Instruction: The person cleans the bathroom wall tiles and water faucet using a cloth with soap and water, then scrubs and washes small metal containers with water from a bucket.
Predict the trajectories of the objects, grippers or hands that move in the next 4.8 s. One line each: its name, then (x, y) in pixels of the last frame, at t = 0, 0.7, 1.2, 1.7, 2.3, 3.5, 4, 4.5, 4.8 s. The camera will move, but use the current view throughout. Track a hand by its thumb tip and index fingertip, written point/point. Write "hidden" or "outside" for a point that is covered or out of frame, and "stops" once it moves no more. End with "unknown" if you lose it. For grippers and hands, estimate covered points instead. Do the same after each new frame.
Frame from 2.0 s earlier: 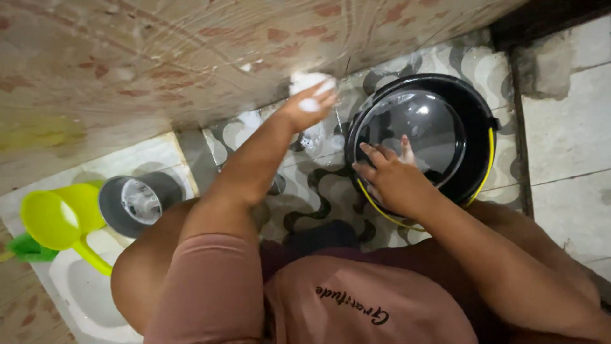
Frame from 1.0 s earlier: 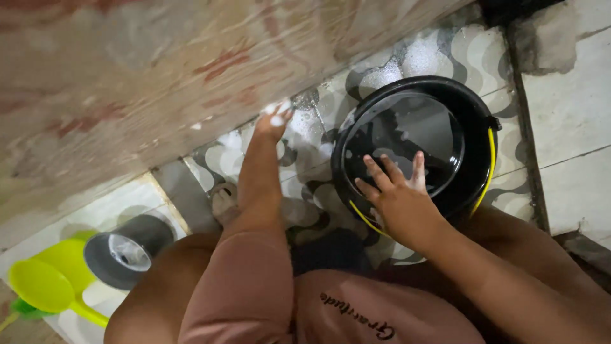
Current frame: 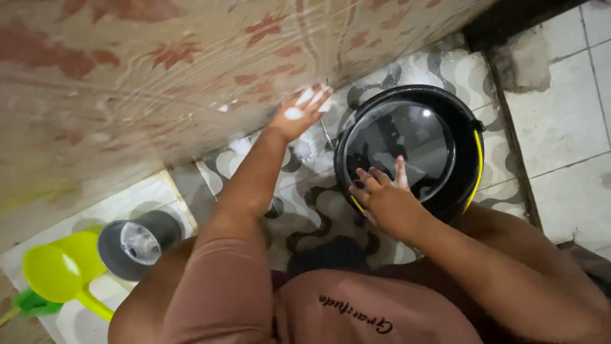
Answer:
white soapy cloth: (313, 97) (297, 101) (318, 58) (312, 61) (312, 47) (237, 66) (247, 98) (260, 97) (297, 24)
left hand: (314, 119)/(322, 100) (301, 120)/(313, 101) (318, 94)/(331, 81) (313, 98)/(325, 90) (315, 91)/(324, 79) (256, 99)/(259, 94) (259, 113)/(266, 100) (276, 105)/(279, 95) (308, 61)/(314, 49)
right hand: (368, 215)/(353, 188) (368, 210)/(354, 187) (369, 205)/(353, 184) (366, 205)/(349, 184) (363, 201)/(348, 181) (350, 210)/(333, 197) (350, 198)/(323, 177) (356, 185)/(335, 154) (361, 185)/(338, 153)

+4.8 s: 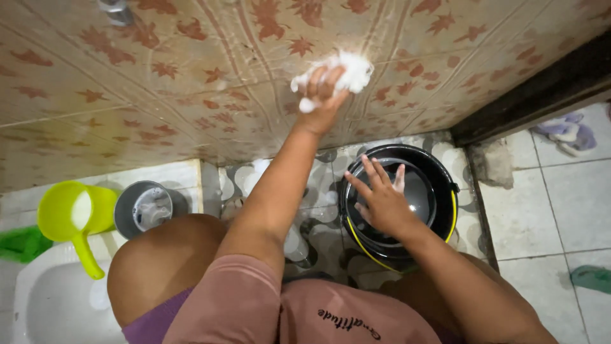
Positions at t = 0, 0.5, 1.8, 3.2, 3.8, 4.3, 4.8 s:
white soapy cloth: (339, 75) (346, 32) (302, 144) (300, 101) (268, 114) (279, 110) (206, 150)
left hand: (339, 102)/(346, 94) (350, 65)/(356, 54) (309, 156)/(314, 140) (248, 180)/(243, 142) (222, 176)/(218, 142) (224, 172)/(226, 145) (221, 170)/(199, 123)
right hand: (358, 209)/(346, 175) (361, 215)/(349, 181) (363, 227)/(354, 196) (309, 124)/(285, 112) (285, 135)/(260, 127) (299, 124)/(281, 122) (227, 159)/(212, 138)

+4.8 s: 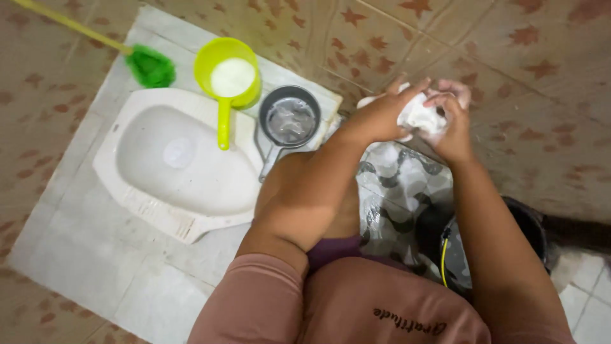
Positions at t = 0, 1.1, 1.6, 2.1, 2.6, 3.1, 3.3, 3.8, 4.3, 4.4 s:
white soapy cloth: (422, 113) (238, 69) stops
grey water dipper: (289, 118) (294, 126) (349, 128) (399, 166) (396, 172) (416, 187) stops
grey mesh cloth: (291, 121) (291, 121) (291, 121) (291, 121) (374, 169) (371, 180) (397, 176) (414, 166) (429, 185) (426, 188)
left hand: (407, 134)/(424, 81) (269, 132)/(261, 115) (328, 101)/(339, 91) (375, 145)/(383, 134) (368, 163)/(372, 148) (377, 175)/(389, 164) (387, 171)/(397, 158) (404, 191)/(408, 180) (412, 190)/(423, 180) (407, 186)/(416, 178)
right hand: (413, 127)/(428, 103) (444, 179)/(445, 170) (474, 215)/(477, 206) (469, 199)/(473, 192) (377, 176)/(379, 166) (377, 178)/(376, 176) (399, 179)/(402, 175) (429, 164)/(431, 158) (436, 193)/(444, 183) (435, 197)/(442, 190)

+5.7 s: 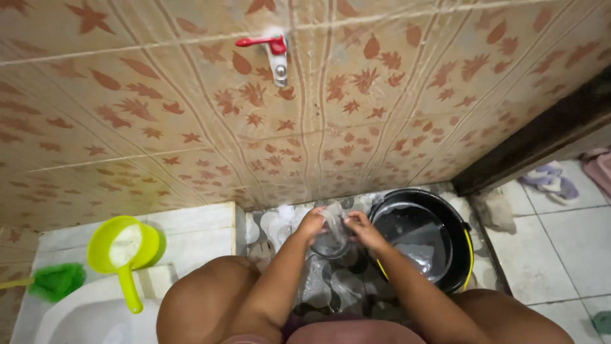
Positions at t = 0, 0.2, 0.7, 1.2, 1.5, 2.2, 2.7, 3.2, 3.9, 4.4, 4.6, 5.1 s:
grey mesh cloth: (334, 221) (348, 229) (365, 151) (403, 43) (366, 116) (336, 101) (373, 74) (261, 100) (324, 177) (332, 249) (330, 250) (330, 232)
left hand: (328, 216)/(331, 208) (345, 226)/(350, 211) (327, 197)/(325, 179) (309, 206)/(312, 187) (297, 212)/(299, 193) (287, 209)/(286, 187) (284, 213)/(281, 184) (272, 209)/(257, 190) (288, 229)/(282, 207) (290, 238)/(288, 214) (291, 245)/(289, 218) (296, 232)/(295, 207)
right hand: (346, 224)/(346, 218) (359, 209)/(340, 211) (366, 165)/(360, 141) (365, 81)/(361, 50) (360, 137)/(339, 128) (316, 111)/(311, 108) (364, 99)/(356, 87) (260, 124)/(239, 109) (322, 194)/(313, 193) (333, 264)/(327, 255) (325, 267)/(323, 255) (333, 230)/(330, 224)

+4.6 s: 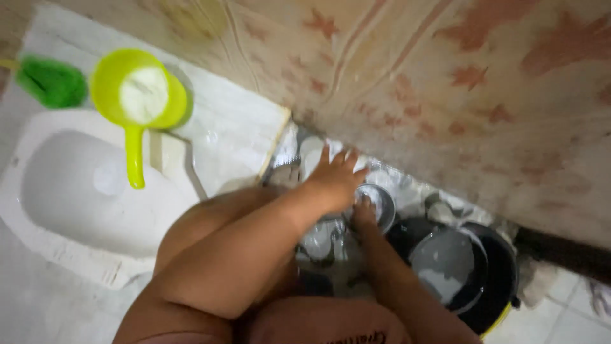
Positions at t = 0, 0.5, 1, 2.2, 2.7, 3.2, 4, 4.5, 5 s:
grey water dipper: (372, 208) (372, 208) (372, 208) (372, 208) (372, 208) (372, 208) (387, 190) (416, 195) (494, 248)
grey mesh cloth: (366, 199) (397, 202) hidden hidden hidden (367, 203) (401, 193) stops
left hand: (354, 203)/(368, 167) (371, 194)/(386, 160) (466, 207)/(505, 194) (519, 93)/(602, 109) (429, 143)/(481, 155) (395, 165)/(434, 167) (359, 201)/(343, 194) (383, 206)/(360, 197) (452, 255)/(433, 241)
right hand: (351, 212)/(354, 197) (399, 200)/(399, 189) unknown

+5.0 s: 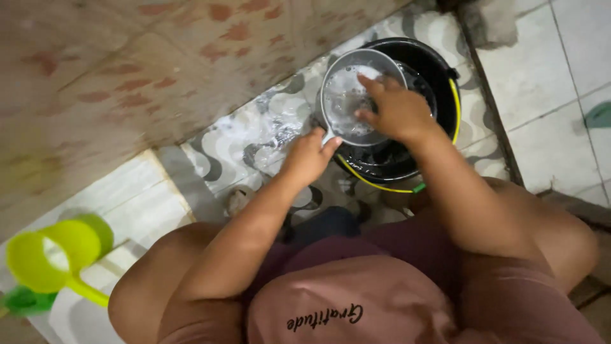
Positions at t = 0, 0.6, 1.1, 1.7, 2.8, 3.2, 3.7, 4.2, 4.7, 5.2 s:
grey water dipper: (364, 97) (372, 115) (376, 116) (343, 105) (301, 131) (278, 128) (287, 144) stops
grey mesh cloth: (353, 105) (359, 125) (362, 124) (341, 106) (291, 137) (281, 128) (289, 140) (278, 156) (296, 123) (256, 94)
left hand: (338, 138)/(325, 140) (354, 138)/(343, 146) (354, 138)/(344, 146) (316, 154)/(310, 164) (276, 179)/(271, 191) (267, 161)/(265, 173) (271, 171)/(267, 169) (280, 164)/(283, 149) (294, 144)/(283, 129) (236, 101)/(218, 74)
right hand: (358, 117)/(358, 80) (351, 137)/(350, 128) (354, 139)/(357, 133) (351, 104)/(347, 82) (291, 160)/(286, 146) (277, 147)/(272, 136) (284, 151)/(283, 143) (286, 157)/(283, 149) (295, 95)/(276, 105) (253, 69)/(242, 86)

